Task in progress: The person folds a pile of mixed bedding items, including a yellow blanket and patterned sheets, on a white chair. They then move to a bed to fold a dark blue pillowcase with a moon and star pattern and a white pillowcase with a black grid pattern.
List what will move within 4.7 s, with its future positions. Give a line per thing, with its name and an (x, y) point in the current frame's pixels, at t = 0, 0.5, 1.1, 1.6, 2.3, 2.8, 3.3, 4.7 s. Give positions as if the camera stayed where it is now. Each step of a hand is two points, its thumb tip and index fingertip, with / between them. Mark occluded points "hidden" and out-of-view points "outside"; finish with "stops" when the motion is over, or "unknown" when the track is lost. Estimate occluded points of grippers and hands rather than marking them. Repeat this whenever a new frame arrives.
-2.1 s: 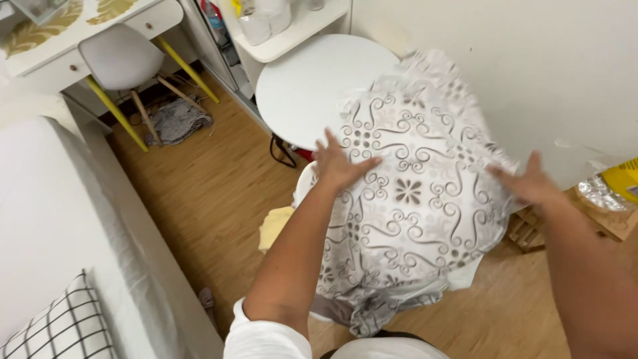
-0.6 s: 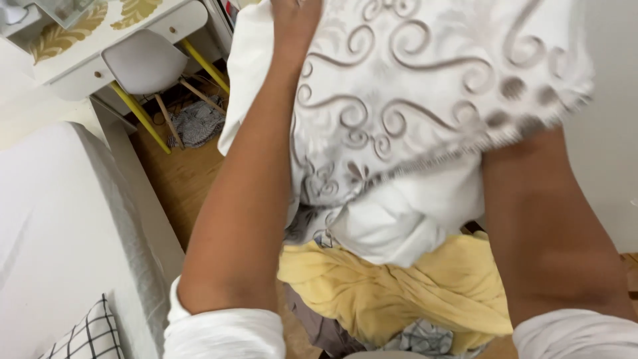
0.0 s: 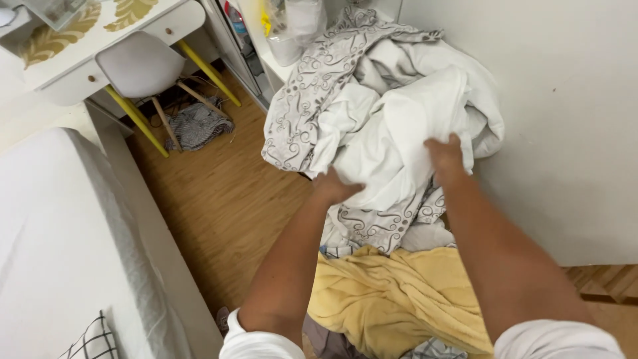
white sheet: (399, 135) (373, 138) (376, 145) (371, 164) (367, 133) (364, 130) (331, 166) (331, 166)
yellow blanket: (399, 299) (399, 299) (399, 299) (399, 299) (399, 299) (399, 299) (400, 328) (453, 271)
left hand: (363, 187)/(329, 162) (354, 241)/(308, 218) (341, 219)/(341, 211) (380, 166)/(350, 144) (353, 162)/(353, 133) (383, 214)/(380, 175) (428, 355)/(432, 295) (292, 220)/(288, 206)
right hand: (425, 141)/(451, 134) (381, 181)/(388, 174) (368, 256)/(382, 213) (386, 121)/(389, 122) (412, 161)/(407, 136) (414, 183)/(411, 153) (445, 315)/(442, 269) outside/(618, 141)

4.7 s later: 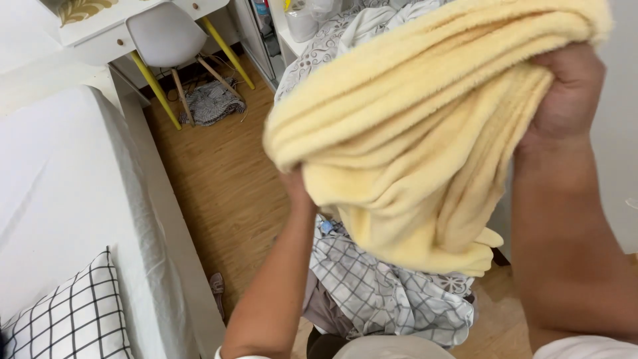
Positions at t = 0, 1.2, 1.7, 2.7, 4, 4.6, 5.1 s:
yellow blanket: (419, 135) (374, 2) (377, 49) (370, 91) stops
white grid-pattern pillowcase: (374, 289) (374, 289) (374, 289) (352, 255) (337, 235) (335, 238) (318, 243)
swirl-patterned cloth: (454, 284) (454, 284) (454, 284) (416, 245) (411, 247) (386, 297) (359, 318)
left hand: (299, 151)/(297, 142) outside (395, 129)/(381, 114) (395, 292)/(366, 260) (368, 208)/(368, 205) (373, 287)/(353, 282) (335, 296)/(313, 285)
right hand: (545, 40)/(526, 33) outside (420, 92)/(423, 86) (432, 229)/(430, 205) (433, 253)/(465, 203) (404, 297)/(400, 280) (374, 329)/(389, 289)

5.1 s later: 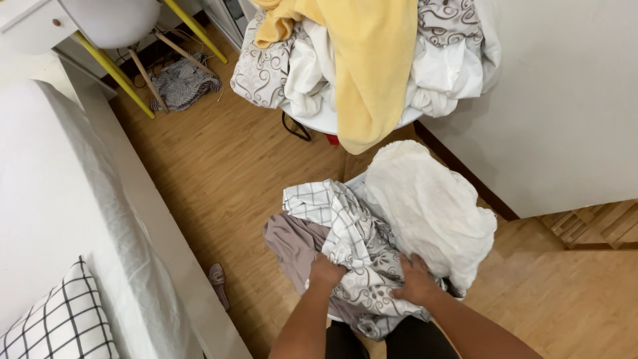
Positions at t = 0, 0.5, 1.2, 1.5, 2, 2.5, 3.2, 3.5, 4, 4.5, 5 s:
mauve sheet: (294, 247) (294, 247) (358, 297) (356, 288) (450, 166) (421, 151) (359, 0) (346, 9) (337, 57) (337, 57) hidden
white grid-pattern pillowcase: (324, 214) (338, 217) (302, 204) hidden hidden hidden hidden hidden hidden hidden hidden
swirl-patterned cloth: (374, 284) (373, 295) (344, 209) (346, 140) (332, 53) (388, 65) outside outside hidden hidden hidden
left hand: (348, 266)/(323, 258) (358, 288)/(341, 261) (360, 227)/(345, 205) (345, 163)/(331, 134) (324, 33)/(355, 9) (343, 127)/(358, 109) outside (293, 35)/(262, 8) (378, 134)/(348, 88) (418, 266)/(406, 223) (459, 319)/(448, 281)
right hand: (392, 295)/(403, 252) (393, 299)/(394, 286) (359, 236)/(355, 206) (382, 240)/(413, 172) (366, 218)/(389, 174) (433, 196)/(448, 170) outside outside (365, 113)/(362, 96) (412, 256)/(410, 237) (453, 291)/(451, 280)

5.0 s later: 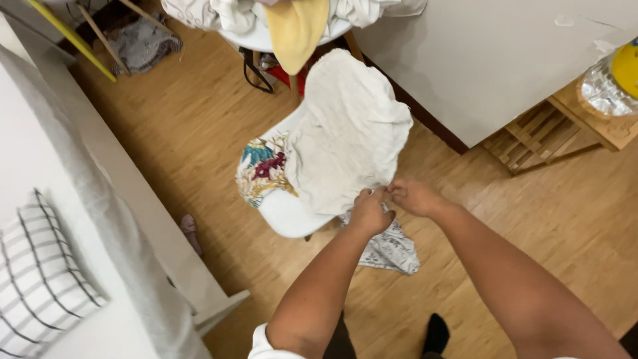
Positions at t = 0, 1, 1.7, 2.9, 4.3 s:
swirl-patterned pillowcase: (389, 249) (358, 212) (368, 216) (341, 199) outside
left hand: (395, 218)/(386, 188) (375, 231)/(363, 216) (363, 230)/(358, 222) (298, 200)/(328, 192) outside
right hand: (391, 198)/(390, 191) (375, 227)/(371, 217) (359, 222)/(354, 223) (347, 197)/(336, 189) outside

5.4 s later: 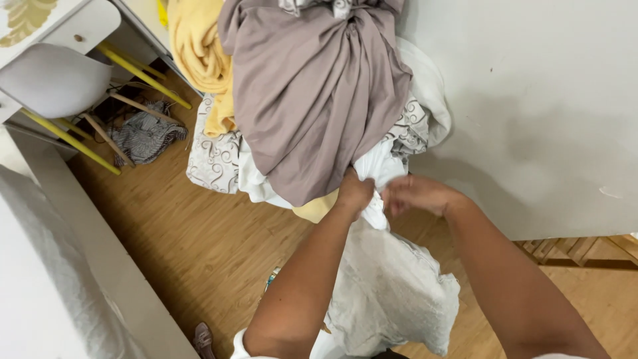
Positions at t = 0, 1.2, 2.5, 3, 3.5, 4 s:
white cloth: (377, 179) (214, 142) (303, 169) (301, 119) (279, 106) (355, 281)
left hand: (372, 179)/(363, 167) (81, 154)/(105, 135) (278, 154)/(238, 105) (252, 106)/(257, 97) (188, 110)/(207, 100) (372, 251)/(366, 223)
right hand: (385, 188)/(384, 198) (400, 89)/(412, 95) (342, 133)/(346, 131) (332, 157)/(332, 121) (347, 72)/(329, 64) (406, 203)/(408, 199)

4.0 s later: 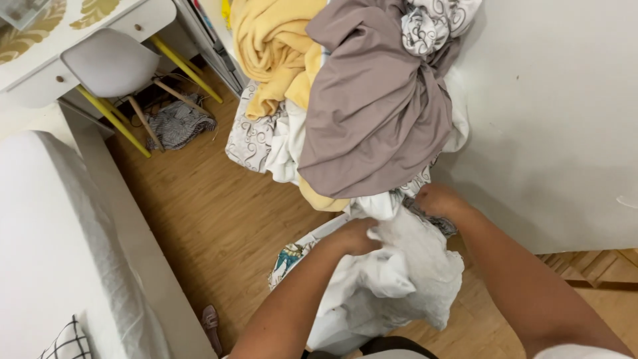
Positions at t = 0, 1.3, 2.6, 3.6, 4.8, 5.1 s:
white sheet: (379, 204) (400, 119) (326, 118) (350, 287) (397, 289) (397, 289)
white cloth: (359, 279) (333, 302) stops
left hand: (379, 247)/(375, 222) (382, 147)/(355, 102) outside (337, 285)/(316, 262) (523, 274)/(488, 245) (488, 260)/(459, 244)
right hand: (416, 205)/(418, 203) (421, 51)/(422, 55) (379, 136)/(375, 92) (382, 274)/(374, 243) (564, 262)/(557, 234) (542, 254)/(529, 229)

